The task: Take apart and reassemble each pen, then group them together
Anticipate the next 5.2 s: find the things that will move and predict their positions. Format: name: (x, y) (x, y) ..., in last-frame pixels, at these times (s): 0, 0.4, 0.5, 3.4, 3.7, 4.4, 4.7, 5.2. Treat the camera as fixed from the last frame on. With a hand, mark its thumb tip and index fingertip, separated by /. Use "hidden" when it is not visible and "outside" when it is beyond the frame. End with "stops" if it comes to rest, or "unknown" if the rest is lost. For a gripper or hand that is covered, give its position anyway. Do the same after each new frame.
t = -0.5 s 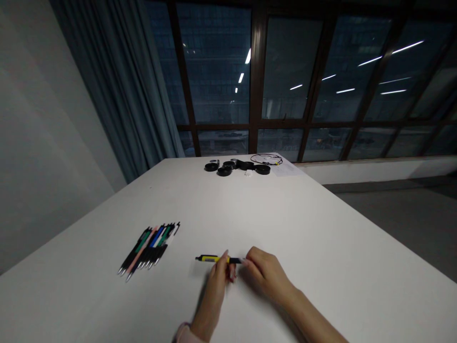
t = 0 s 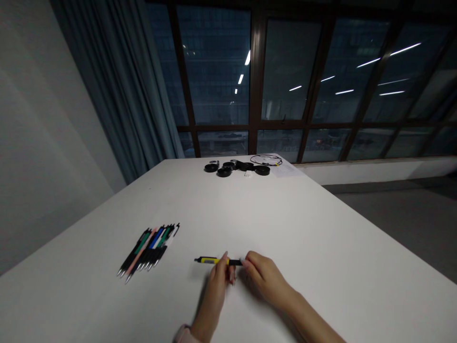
yellow and black pen: (220, 261) (224, 257) (228, 254) (290, 227) stops
right hand: (243, 260)/(248, 274) (246, 252)/(249, 271) (247, 250)/(250, 269) (295, 233)/(300, 233) (291, 228)/(293, 229) (245, 268)/(247, 276) stops

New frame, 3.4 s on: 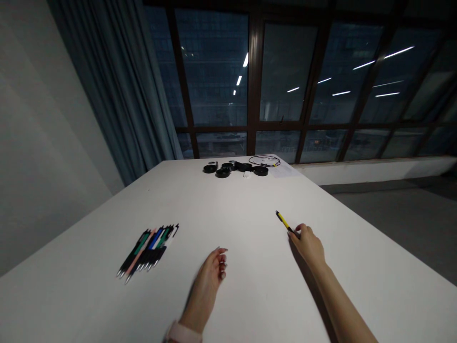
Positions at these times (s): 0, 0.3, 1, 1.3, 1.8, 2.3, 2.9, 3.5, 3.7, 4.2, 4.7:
white and black pen: (169, 240) (169, 240) (169, 240) (169, 240) (169, 240) (171, 239) (201, 244) (238, 252) (239, 252) (238, 251) (233, 247)
right hand: (292, 232)/(297, 232) (289, 227)/(290, 228) (244, 266)/(245, 274) (243, 265)/(246, 273) (243, 266)/(246, 274) (243, 265)/(246, 274) (243, 266)/(246, 273) (251, 273)/(248, 275) (253, 275)/(251, 277) (233, 268)/(241, 265) (244, 255)/(245, 267)

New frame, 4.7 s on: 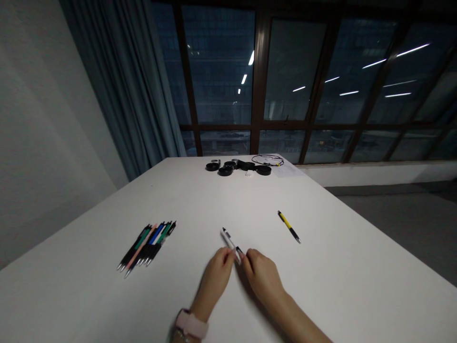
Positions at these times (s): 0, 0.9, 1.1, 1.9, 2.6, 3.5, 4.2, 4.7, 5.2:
white and black pen: (233, 246) (225, 247) (225, 248) (225, 248) (225, 249) (217, 246) (204, 242) (230, 249) (232, 248)
thin ink refill: hidden hidden hidden hidden hidden hidden (245, 243) (246, 245) (237, 249)
left hand: (232, 250)/(235, 259) (237, 248)/(238, 257) (237, 249)/(238, 257) (238, 248)/(239, 255) (240, 249)/(240, 258) (231, 245)/(231, 254) (214, 237)/(215, 250) (233, 253)/(228, 270) (235, 253)/(230, 266)
right hand: (244, 254)/(245, 267) (243, 255)/(244, 270) (242, 258)/(242, 270) (243, 251)/(238, 248) (245, 248)/(238, 250) (239, 253)/(239, 260) (253, 243)/(253, 250) (255, 251)/(252, 250) (249, 259)/(245, 262)

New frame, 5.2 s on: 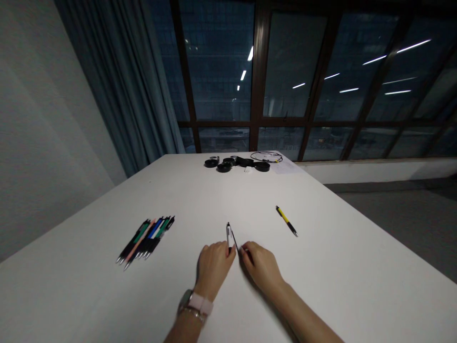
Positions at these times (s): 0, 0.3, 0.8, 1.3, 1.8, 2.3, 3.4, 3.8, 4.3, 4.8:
white and black pen: (230, 241) (230, 242) (229, 243) (229, 243) (229, 243) (229, 243) (221, 245) (218, 243) (214, 238) (197, 228)
thin ink refill: (235, 242) (238, 242) (238, 241) (238, 241) (238, 241) (238, 241) (238, 241) (237, 236) (234, 238) (223, 246)
left hand: (233, 246)/(228, 258) (234, 244)/(228, 256) (224, 239)/(221, 253) (215, 239)/(212, 254) (213, 238)/(210, 254) (214, 239)/(212, 254) (223, 245)/(220, 254) (219, 242)/(217, 255) (217, 238)/(215, 252) (201, 226)/(202, 239)
right hand: (246, 251)/(242, 254) (246, 248)/(242, 254) (249, 245)/(247, 248) (248, 244)/(248, 245) (253, 238)/(252, 243) (268, 225)/(271, 238) (239, 246)/(234, 234) (237, 251)/(232, 238) (238, 250)/(231, 240) (234, 255)/(228, 246)

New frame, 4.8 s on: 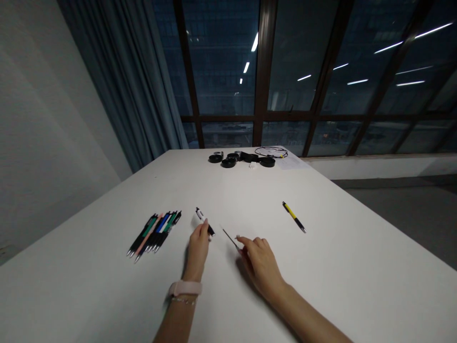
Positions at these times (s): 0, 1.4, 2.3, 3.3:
white and black pen: (205, 222) (233, 232) (233, 238) (221, 235)
thin ink refill: (232, 240) (255, 236) hidden (245, 231)
left hand: (209, 220)/(210, 233) (241, 231)/(240, 238) (237, 224)/(243, 243) (224, 224)/(233, 239)
right hand: (243, 250)/(236, 240) (257, 231)/(255, 229) (257, 231)/(254, 233) (258, 227)/(257, 237)

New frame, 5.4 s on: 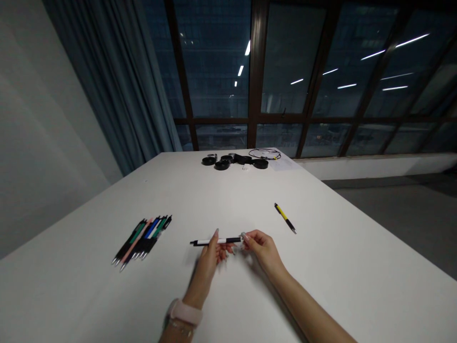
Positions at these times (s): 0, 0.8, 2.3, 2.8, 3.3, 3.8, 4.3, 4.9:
white and black pen: (216, 241) (215, 242) (218, 243) (217, 243) (219, 244) (217, 244) (250, 224) (277, 206)
right hand: (244, 235)/(244, 241) (241, 239)/(240, 240) (248, 230)/(245, 252) (241, 238)/(243, 251) (243, 235)/(245, 258) (239, 238)/(242, 258) (237, 252)/(235, 244) (287, 217)/(287, 217)

